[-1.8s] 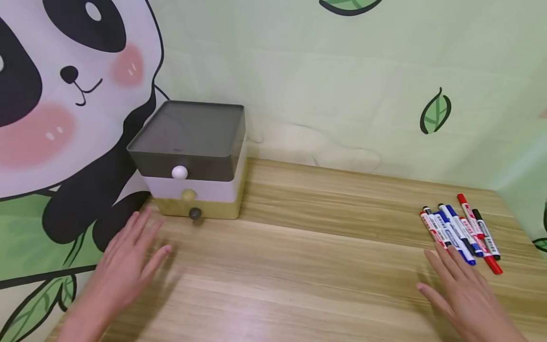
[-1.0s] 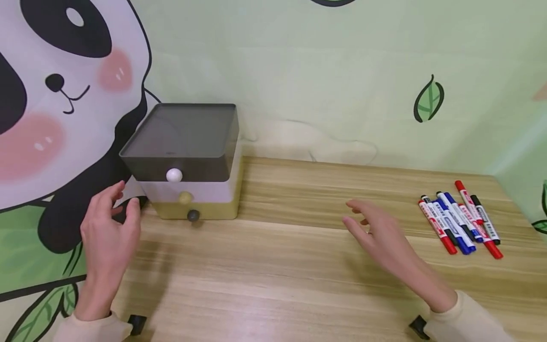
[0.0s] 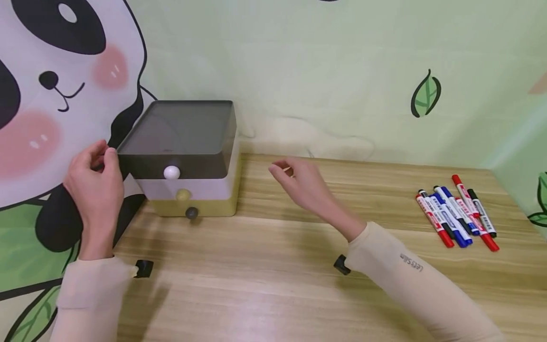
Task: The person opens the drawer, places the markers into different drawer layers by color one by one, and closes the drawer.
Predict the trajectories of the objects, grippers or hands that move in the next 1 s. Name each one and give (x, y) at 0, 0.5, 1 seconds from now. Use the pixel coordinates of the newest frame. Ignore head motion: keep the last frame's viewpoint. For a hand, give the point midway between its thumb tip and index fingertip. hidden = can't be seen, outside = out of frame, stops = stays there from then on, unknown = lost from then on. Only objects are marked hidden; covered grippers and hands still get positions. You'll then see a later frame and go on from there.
left hand: (117, 146) (129, 143) (129, 144)
right hand: (267, 167) (244, 151) (224, 143)

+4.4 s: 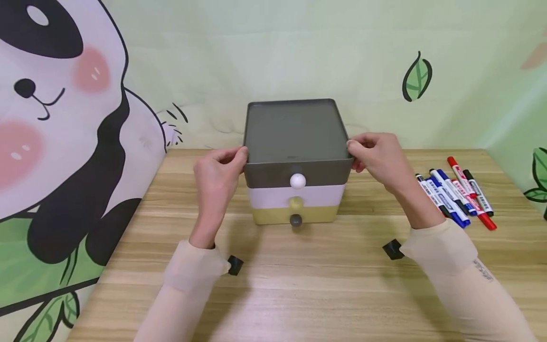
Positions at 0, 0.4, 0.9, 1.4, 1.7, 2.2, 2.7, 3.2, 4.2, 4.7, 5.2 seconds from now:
three-tier drawer box: (296, 160) (314, 159) (331, 158) (339, 157) stops
dark gray drawer with white knob: (296, 157) (314, 155) (331, 154) (340, 153) (340, 154) (340, 153) (340, 153) (340, 153) (340, 154) (342, 166) (345, 183)
left hand: (246, 151) (264, 149) (282, 147) (289, 147) stops
right hand: (339, 149) (357, 147) (374, 146) (384, 146) (384, 145) (397, 145) (373, 165) (341, 177) (334, 178) (335, 194) (339, 214)

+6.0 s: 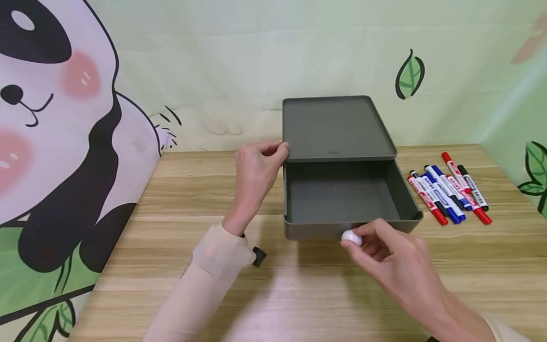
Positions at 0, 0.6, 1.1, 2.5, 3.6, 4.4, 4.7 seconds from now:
dark gray drawer with white knob: (345, 199) (348, 210) (348, 215) stops
right hand: (340, 239) (343, 258) (342, 267) (429, 192) (422, 178) (409, 190) (408, 191)

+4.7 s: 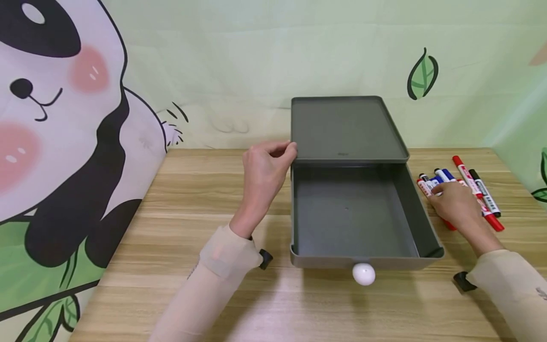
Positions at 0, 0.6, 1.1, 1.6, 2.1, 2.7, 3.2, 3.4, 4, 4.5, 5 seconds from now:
red whiteboard marker: (432, 199) (432, 202) (432, 203) (441, 198) (464, 181) (484, 162) (471, 153) (462, 152) (428, 161) (397, 182) (396, 197)
right hand: (417, 194) (415, 202) (415, 201) (425, 197) (443, 175) (460, 156) (442, 149) (435, 149) (400, 157) (374, 177) (374, 190)

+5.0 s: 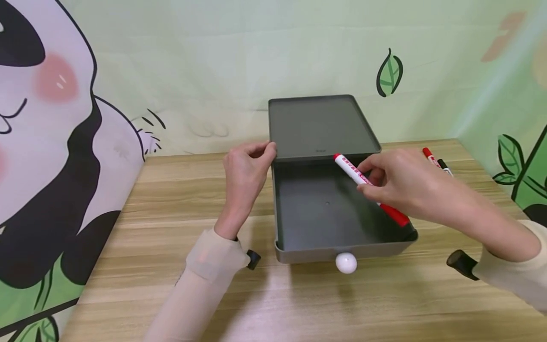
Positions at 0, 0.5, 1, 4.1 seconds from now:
red whiteboard marker: (370, 189) (339, 213) stops
right hand: (350, 183) (356, 177) (376, 160) unknown

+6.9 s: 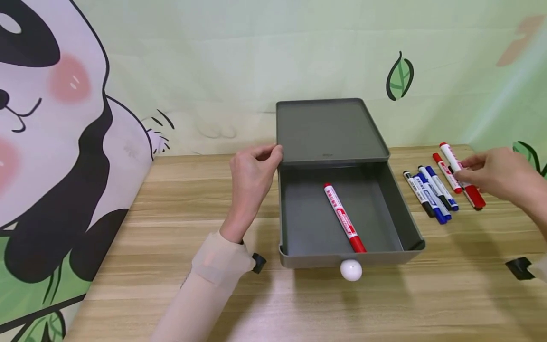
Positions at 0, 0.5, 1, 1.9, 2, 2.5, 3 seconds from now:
red whiteboard marker: hidden (454, 166) (441, 167) (406, 186) (402, 189) (394, 195) (360, 217)

